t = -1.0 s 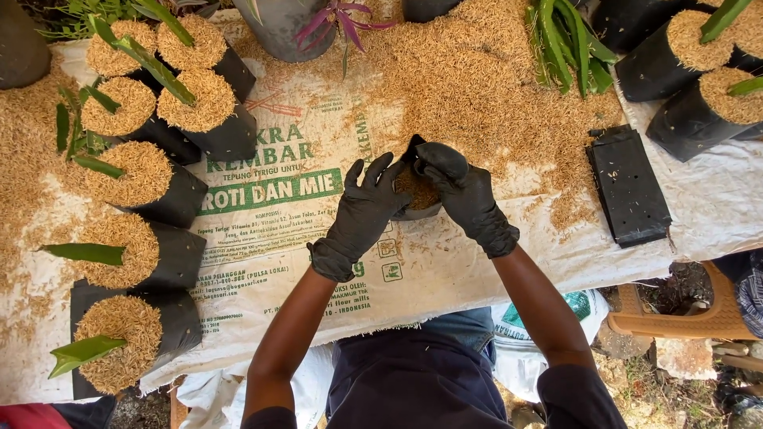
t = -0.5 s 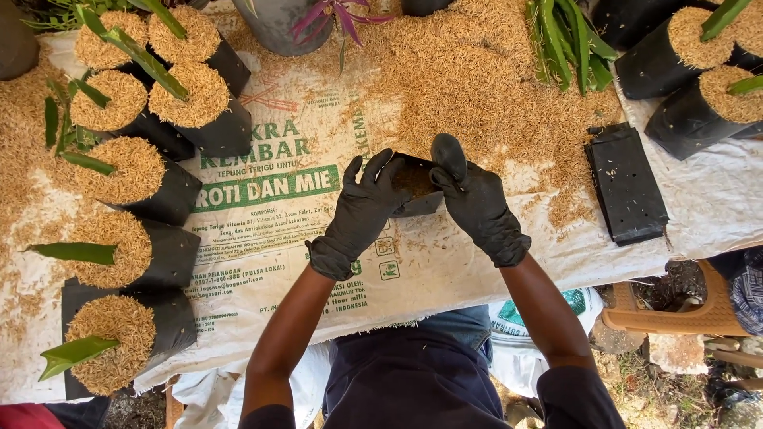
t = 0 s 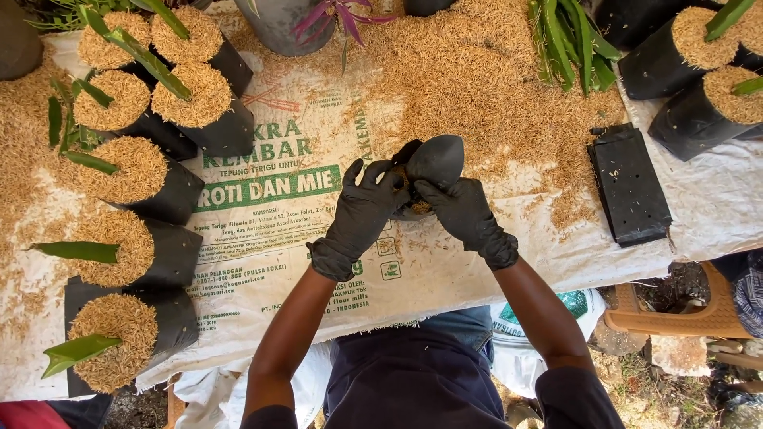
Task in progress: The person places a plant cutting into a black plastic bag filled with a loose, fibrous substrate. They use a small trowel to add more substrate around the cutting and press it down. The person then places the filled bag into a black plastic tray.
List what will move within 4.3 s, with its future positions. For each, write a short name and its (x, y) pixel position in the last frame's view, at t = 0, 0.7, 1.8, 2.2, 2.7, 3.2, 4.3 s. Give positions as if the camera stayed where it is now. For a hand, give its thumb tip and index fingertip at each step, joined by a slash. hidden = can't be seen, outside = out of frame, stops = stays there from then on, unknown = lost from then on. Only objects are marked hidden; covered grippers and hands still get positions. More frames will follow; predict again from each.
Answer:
small dark trowel: (438, 164) (443, 159) (503, 195) (485, 196) (499, 199) (481, 204) (488, 129)
left hand: (414, 202)/(409, 178) (410, 196)/(402, 186) (367, 191)/(370, 178) (361, 191)/(366, 185) (372, 197)/(363, 214) (375, 198)/(361, 217) (378, 201)/(365, 215)
right hand: (436, 189)/(436, 179) (429, 178)/(429, 170) (503, 230)/(496, 214) (486, 241)/(499, 214) (498, 227)/(507, 226) (488, 229)/(498, 218) (501, 138)/(515, 125)

